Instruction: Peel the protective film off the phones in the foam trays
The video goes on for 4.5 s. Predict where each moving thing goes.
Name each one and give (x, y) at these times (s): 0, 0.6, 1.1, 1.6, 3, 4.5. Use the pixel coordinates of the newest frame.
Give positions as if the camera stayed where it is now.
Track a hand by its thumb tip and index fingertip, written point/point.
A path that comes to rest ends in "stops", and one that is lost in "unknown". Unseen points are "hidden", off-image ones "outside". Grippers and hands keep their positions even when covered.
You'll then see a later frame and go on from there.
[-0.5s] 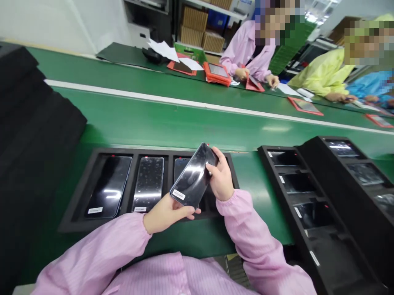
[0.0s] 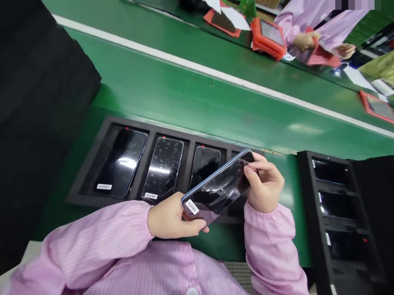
blue-edged smartphone with protective film: (219, 188) (222, 190) (220, 193) (219, 200) (213, 199) (240, 183)
blue-edged smartphone with protective film: (205, 165) (205, 165) (205, 165) (205, 165) (205, 165) (210, 184)
left hand: (203, 225)/(204, 228) (203, 229)/(194, 228) (204, 241)/(202, 240) (186, 231)/(207, 184) (194, 213)/(220, 205) (200, 191)/(203, 160)
right hand: (243, 167)/(248, 165) (251, 171)/(264, 176) (253, 174)/(262, 179) (244, 172)/(254, 174) (237, 176)/(248, 175) (228, 194)/(238, 181)

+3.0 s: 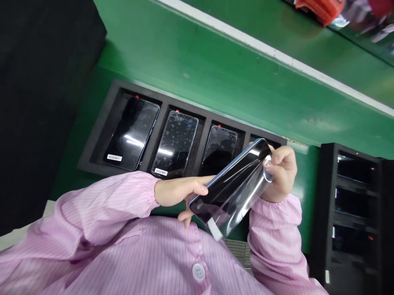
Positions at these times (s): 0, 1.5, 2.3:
blue-edged smartphone with protective film: (230, 182) (257, 170) (261, 173)
blue-edged smartphone with protective film: (219, 151) (224, 167) (223, 163)
left hand: (210, 194)/(236, 189) (214, 173)/(221, 141) (166, 140)/(176, 130)
right hand: (262, 161)/(274, 161) (242, 180)/(253, 168) (250, 181)/(261, 166)

